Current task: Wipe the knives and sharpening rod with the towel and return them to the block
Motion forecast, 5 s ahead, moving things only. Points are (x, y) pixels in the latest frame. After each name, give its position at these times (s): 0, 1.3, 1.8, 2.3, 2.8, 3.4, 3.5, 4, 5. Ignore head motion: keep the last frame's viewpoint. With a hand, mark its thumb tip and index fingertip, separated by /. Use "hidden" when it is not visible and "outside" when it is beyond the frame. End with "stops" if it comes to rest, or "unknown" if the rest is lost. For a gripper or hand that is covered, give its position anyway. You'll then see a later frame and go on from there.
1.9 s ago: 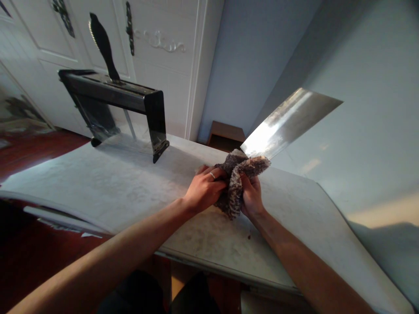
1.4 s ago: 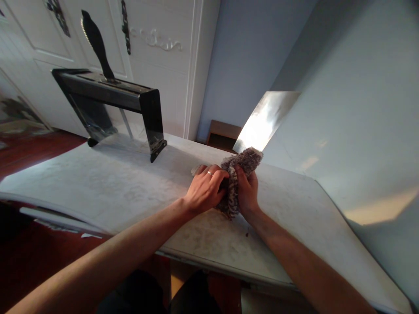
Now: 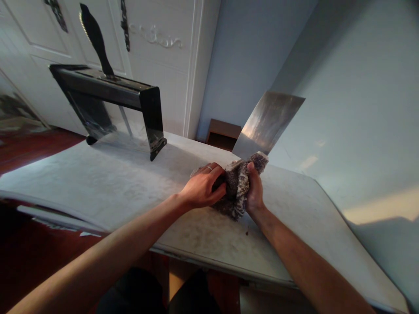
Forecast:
steel cleaver with black handle: (259, 137) (263, 141) (261, 140) (264, 143) (259, 149) (246, 157) (243, 156) (229, 153) (221, 156)
left hand: (224, 185)/(226, 179) (232, 193)/(232, 178) (231, 196)/(227, 185) (226, 192)/(220, 178) (227, 180)/(223, 173) (216, 162)/(214, 159) (212, 159)/(211, 156) (191, 146)/(189, 146) (189, 148)/(185, 147)
right hand: (250, 163)/(236, 168) (244, 166)/(236, 163) (244, 166)/(233, 170) (252, 159)/(240, 162) (253, 157)/(246, 160) (257, 158)/(250, 162) (258, 158)/(251, 162) (262, 159)/(257, 163) unknown

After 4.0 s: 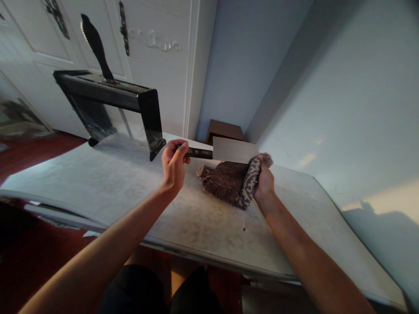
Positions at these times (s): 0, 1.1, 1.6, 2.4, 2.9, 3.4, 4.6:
steel cleaver with black handle: (225, 151) (218, 155) (211, 158) (220, 162) (223, 163) (226, 164) (226, 158)
brown patterned towel: (234, 181) hidden (229, 187) (236, 187) (239, 187) (243, 186) (231, 185)
left hand: (188, 145)/(186, 145) (187, 147)/(182, 147) (176, 149)/(174, 148) (192, 154)/(188, 155) (194, 156)/(194, 164) (207, 158)/(194, 173) (208, 164)/(206, 167)

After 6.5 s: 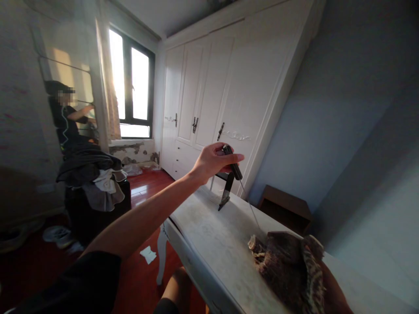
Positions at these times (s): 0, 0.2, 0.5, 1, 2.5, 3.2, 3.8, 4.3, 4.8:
steel cleaver with black handle: (241, 182) (225, 176) (219, 141) (220, 133) (228, 145) (227, 155) (225, 164) (219, 180) (219, 182)
brown patterned towel: (289, 270) (287, 267) (270, 265) (270, 263) (275, 267) (277, 271) stops
left hand: (245, 157)/(233, 154) (234, 140)/(223, 137) (232, 109)/(224, 108) (240, 102)/(231, 103) (250, 117)/(242, 114) (250, 129)/(241, 128) (245, 146)/(234, 143) (240, 153)/(229, 151) (236, 156)/(226, 152)
right hand: (306, 249)/(290, 248) (303, 254)/(289, 251) (282, 260)/(282, 242) (281, 255)/(281, 242) (281, 254)/(280, 239) stops

